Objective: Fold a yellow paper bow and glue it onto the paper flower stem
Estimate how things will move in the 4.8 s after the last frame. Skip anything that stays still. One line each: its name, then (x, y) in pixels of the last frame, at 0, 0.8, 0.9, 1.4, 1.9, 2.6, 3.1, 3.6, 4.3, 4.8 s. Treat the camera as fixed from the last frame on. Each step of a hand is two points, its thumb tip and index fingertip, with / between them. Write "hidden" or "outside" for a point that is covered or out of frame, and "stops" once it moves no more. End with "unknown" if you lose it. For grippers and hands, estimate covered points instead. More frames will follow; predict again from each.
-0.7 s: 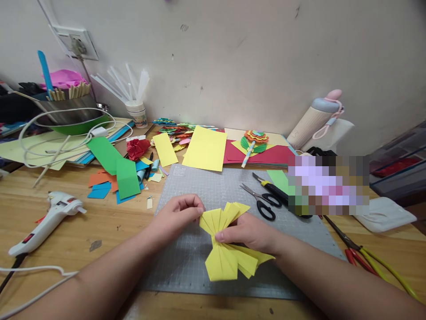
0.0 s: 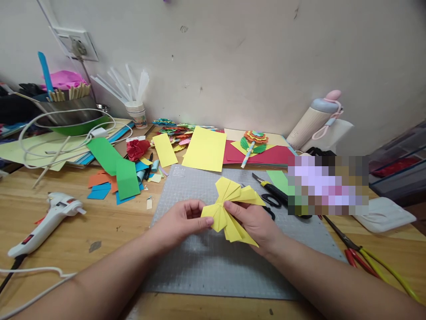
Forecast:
yellow paper bow: (228, 210) (214, 207) (213, 207) (217, 219) (212, 226) (212, 231) stops
left hand: (216, 216)/(207, 216) (203, 197)/(197, 204) (203, 197)/(197, 205) (202, 215)/(203, 207) (206, 221)/(206, 214) (204, 212)/(203, 219) (210, 228)/(208, 217) (208, 228)/(212, 223) (209, 229)/(214, 224) (210, 230)/(210, 223)
right hand: (223, 203)/(217, 201) (222, 196)/(216, 202) (222, 197)/(216, 203) (220, 209)/(217, 195) (214, 221)/(213, 217) (212, 225)/(213, 223) (216, 224)/(214, 216) (218, 230)/(224, 222) (223, 222)/(227, 224) (221, 231)/(221, 224)

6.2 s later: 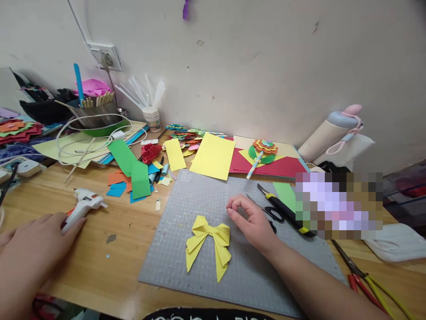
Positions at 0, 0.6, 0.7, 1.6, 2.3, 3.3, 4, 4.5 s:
yellow paper bow: (209, 238) (209, 238) (209, 238) (187, 239) stops
white hot glue gun: hidden (247, 211) (254, 206) (229, 225) (228, 226) (229, 226) (227, 225) (226, 217)
right hand: (230, 209)/(236, 216) (239, 210)/(229, 203) (243, 208)/(236, 200) (220, 240)/(214, 229) (219, 240)/(213, 232) (221, 242)/(215, 237) (218, 240)/(215, 235) (221, 225)/(215, 225)

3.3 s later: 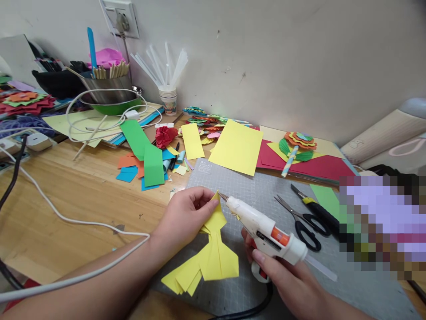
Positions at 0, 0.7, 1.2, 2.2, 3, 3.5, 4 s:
yellow paper bow: (211, 249) (210, 248) (211, 245) (247, 233) (246, 249) (244, 249) (246, 244)
white hot glue gun: (265, 233) (264, 231) (263, 222) (262, 195) stops
left hand: (221, 201)/(219, 206) (219, 201)/(218, 206) (217, 201)/(218, 202) (230, 211)/(231, 196) (238, 228)/(226, 236) (235, 229)/(225, 236) (239, 227)/(234, 215)
right hand: (252, 251)/(240, 242) (251, 249)/(241, 240) (255, 230)/(241, 227) (262, 217)/(245, 216) (255, 231)/(241, 229) (256, 236)/(241, 231) (257, 232)/(244, 224)

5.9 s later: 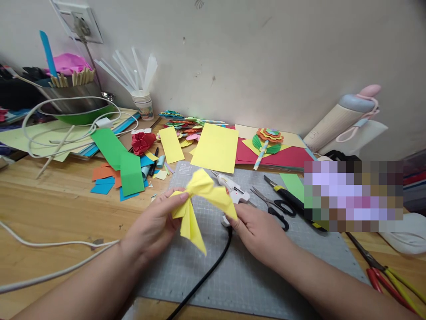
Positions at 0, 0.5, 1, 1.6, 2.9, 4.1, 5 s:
yellow paper bow: (196, 200) (173, 179) (197, 210) (201, 220) (188, 244) stops
white hot glue gun: (233, 191) (245, 189) (269, 193) (277, 198) (238, 217) (240, 216) (233, 205)
left hand: (191, 194)/(188, 194) (174, 187)/(171, 174) (194, 205)/(188, 181) (196, 197)/(195, 196) (193, 195)/(191, 198) (193, 196)/(190, 199) (195, 199)/(192, 197)
right hand: (228, 214)/(224, 220) (238, 206)/(249, 205) (251, 205)/(244, 203) (269, 207)/(257, 195) (228, 231)/(221, 242) (227, 230)/(229, 249) (231, 201)/(227, 222)

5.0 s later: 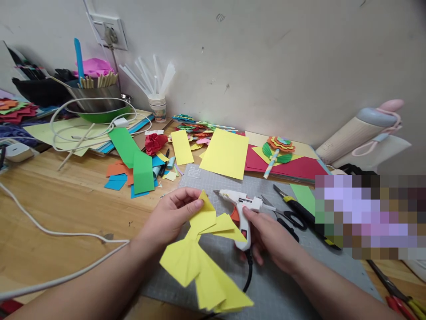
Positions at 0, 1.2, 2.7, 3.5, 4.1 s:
yellow paper bow: (200, 248) (217, 220) (225, 234) stops
white hot glue gun: (242, 212) (239, 201) stops
left hand: (207, 202)/(204, 200) (215, 215)/(213, 222) (228, 230)/(215, 237) (231, 234)/(221, 238) (230, 233)/(220, 236)
right hand: (240, 207)/(235, 228) (243, 233)/(241, 234) (238, 237)/(237, 237) (242, 238)/(246, 244) (241, 235)/(242, 221)

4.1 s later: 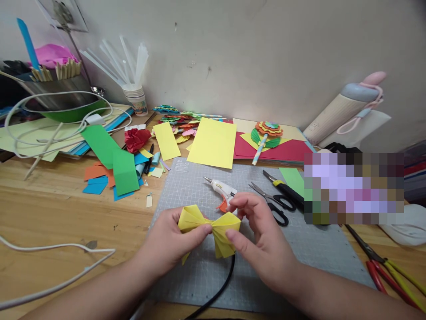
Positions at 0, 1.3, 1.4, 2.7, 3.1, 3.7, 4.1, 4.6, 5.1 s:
yellow paper bow: (211, 228) (229, 211) (219, 227) (139, 187) (133, 268) (144, 273) (110, 279) (159, 260) (199, 288)
white hot glue gun: (226, 193) (226, 193) (226, 193) (226, 193) (226, 193) (237, 212) (228, 224) (258, 225) (279, 245)
paper flower with stem: (265, 138) (265, 138) (265, 138) (209, 181) (177, 189) stops
left hand: (216, 227)/(208, 231) (186, 197)/(178, 170) (194, 209)/(197, 194) (135, 184)/(138, 186) (123, 271)/(130, 263) (143, 270)/(145, 231) (125, 253)/(142, 230) (190, 204)/(210, 217) (210, 217)/(236, 242)
right hand: (228, 228)/(229, 213) (246, 206)/(242, 209) (236, 219)/(232, 222) (217, 272)/(215, 265) (205, 264)/(219, 278) (237, 225)/(239, 219) (238, 235)/(229, 222) (237, 239)/(237, 229) (241, 268)/(245, 245)

